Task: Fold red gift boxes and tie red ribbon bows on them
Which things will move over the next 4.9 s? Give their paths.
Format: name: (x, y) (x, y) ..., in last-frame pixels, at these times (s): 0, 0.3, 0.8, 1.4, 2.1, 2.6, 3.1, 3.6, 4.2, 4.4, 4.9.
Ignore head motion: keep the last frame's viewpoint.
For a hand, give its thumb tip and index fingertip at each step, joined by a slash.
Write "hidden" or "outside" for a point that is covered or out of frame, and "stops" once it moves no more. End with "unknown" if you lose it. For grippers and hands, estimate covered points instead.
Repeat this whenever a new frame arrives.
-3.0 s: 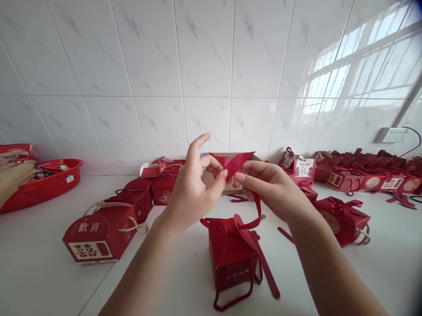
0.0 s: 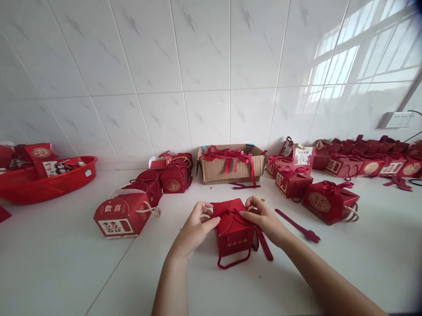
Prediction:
red gift box with red cord handles: (233, 228) (231, 229) (231, 233) (234, 233) (227, 232) (230, 244) (226, 240) (224, 239) (222, 241) stops
red satin ribbon: (230, 212) (223, 215) (224, 217) (223, 213) (218, 212) (223, 216) (217, 221) (216, 219) (220, 221) (221, 221) (217, 223)
left hand: (220, 217)/(214, 211) (221, 217)/(214, 222) (210, 218)/(202, 234) (217, 216)/(222, 230) (218, 220)/(227, 214) (225, 221)/(237, 219) (209, 219)/(213, 224) (216, 221)/(218, 230) (219, 222)/(212, 215) (221, 221)/(212, 218) (215, 215)/(199, 232)
right hand: (240, 210)/(248, 209) (238, 211)/(248, 211) (257, 206)/(269, 223) (247, 201)/(248, 210) (221, 220)/(223, 223) (234, 229)/(235, 232) (239, 224)/(244, 228) (236, 214)/(237, 220) (237, 227)/(243, 235) (237, 227)/(244, 235) (239, 230)/(246, 239)

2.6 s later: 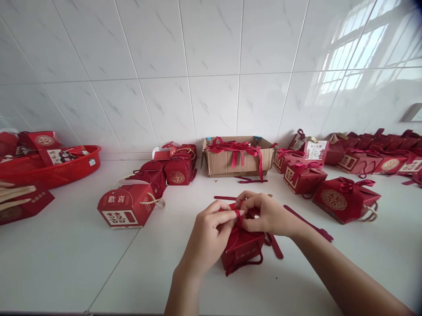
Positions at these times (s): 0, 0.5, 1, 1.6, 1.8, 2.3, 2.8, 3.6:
red gift box with red cord handles: (241, 241) (236, 237) (235, 236) (233, 238) (233, 239) (231, 240) (231, 246) (248, 188)
red satin ribbon: (237, 213) (231, 218) (231, 216) (234, 219) (235, 219) (230, 221) (230, 229) (254, 171)
left hand: (234, 216)/(248, 215) (217, 214)/(221, 218) (224, 216)/(226, 226) (227, 217)/(219, 209) (229, 216)/(219, 212) (222, 209)/(205, 226) (222, 207)/(218, 216) (195, 194)/(191, 195)
right hand: (243, 225)/(245, 228) (248, 220)/(254, 224) (245, 209)/(246, 216) (246, 223)/(253, 232) (247, 223)/(254, 231) (249, 226)/(256, 236) (257, 196)/(251, 201) (257, 199)/(266, 168)

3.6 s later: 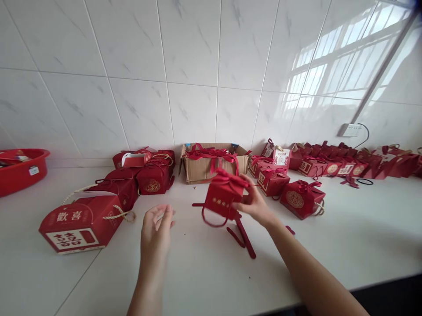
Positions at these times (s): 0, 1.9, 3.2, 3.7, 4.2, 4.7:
red gift box with red cord handles: (224, 196) (326, 208) stops
red satin ribbon: (228, 179) (334, 194) stops
red gift box with gold rope handles: (82, 223) (77, 225) (192, 227) (199, 227) (196, 236) (200, 234)
red satin ribbon: hidden (229, 164) (233, 164) (234, 172) (236, 187) (240, 218)
left hand: (172, 205)/(167, 206) (105, 226)/(64, 220) (192, 240)/(173, 206) (190, 244)/(174, 206) (183, 257)/(184, 213) (194, 231)/(203, 215)
right hand: (233, 206)/(241, 175) (224, 218)/(219, 213) (231, 175)/(232, 174) unknown

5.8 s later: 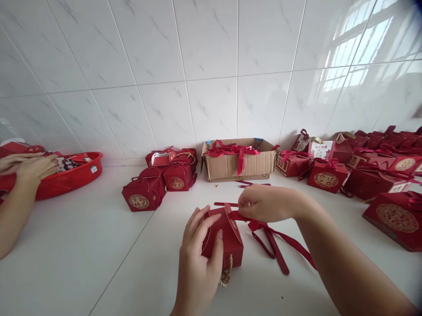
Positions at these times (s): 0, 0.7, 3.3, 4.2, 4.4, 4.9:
red gift box with gold rope handles: (223, 238) (223, 239) (215, 254) (219, 263) stops
red satin ribbon: (270, 230) (276, 234) hidden (241, 269) (243, 272) (247, 270)
left hand: (217, 232)/(220, 216) (216, 229)/(220, 224) (182, 226)/(186, 224) (188, 230)/(190, 225) (190, 230)/(192, 225) (192, 228)/(193, 226)
right hand: (248, 213)/(259, 212) (236, 217)/(248, 222) unknown

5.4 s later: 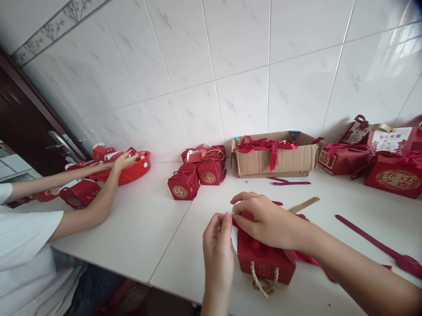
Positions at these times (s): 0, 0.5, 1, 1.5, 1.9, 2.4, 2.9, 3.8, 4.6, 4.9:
red gift box with gold rope handles: (264, 253) (264, 243) (261, 240) (263, 241) (261, 240) (268, 233) stops
red satin ribbon: (302, 256) (229, 214) (285, 229) (290, 228) (271, 227) (277, 225) (262, 210) (264, 166) (271, 164) (276, 163)
left hand: (231, 214)/(230, 233) (172, 218)/(176, 219) (238, 213)/(232, 222) (242, 219)/(232, 240) (237, 222)/(229, 241) (226, 230)/(223, 254) (211, 225)/(210, 209) (243, 118)/(251, 147) (244, 115)/(263, 137) (235, 111)/(252, 119)
right hand: (239, 217)/(240, 232) (282, 212)/(287, 217) (287, 221)/(277, 221) (293, 228)/(296, 232) (293, 237)/(295, 235) (309, 231)/(299, 235) (291, 214)/(286, 222) (288, 147)/(295, 158) (321, 108)/(308, 132) (339, 98)/(321, 122)

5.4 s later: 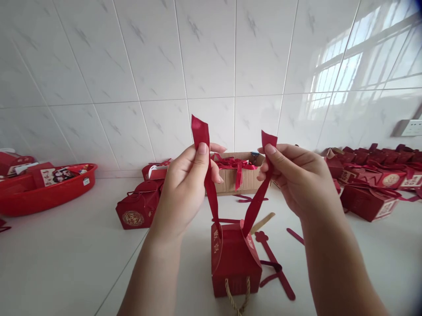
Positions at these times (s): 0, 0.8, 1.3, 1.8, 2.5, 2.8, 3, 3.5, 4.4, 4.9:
red gift box with gold rope handles: (235, 260) (235, 260) (235, 260) (235, 260) (235, 260) (237, 266) (236, 267) (239, 281) outside outside
red satin ribbon: (234, 193) (242, 172) (230, 184) (235, 176) (236, 240) (234, 237) (233, 239) (235, 250) (252, 269) (253, 277)
left hand: (207, 144)/(224, 153) (246, 171)/(239, 195) (224, 171)/(220, 189) (219, 186)/(217, 171) (205, 246)/(204, 233) (226, 243)/(209, 223) (228, 245)/(212, 238) (208, 251)/(199, 266) (239, 288)/(254, 271) (249, 282)/(260, 285)
right hand: (269, 147)/(262, 158) (247, 171)/(231, 172) (247, 179)/(228, 184) (262, 171)/(247, 165) (267, 220)/(261, 217) (242, 230)/(251, 234) (242, 233)/(254, 236) (273, 249)/(285, 266) (252, 278)/(262, 288) (263, 296)/(271, 289)

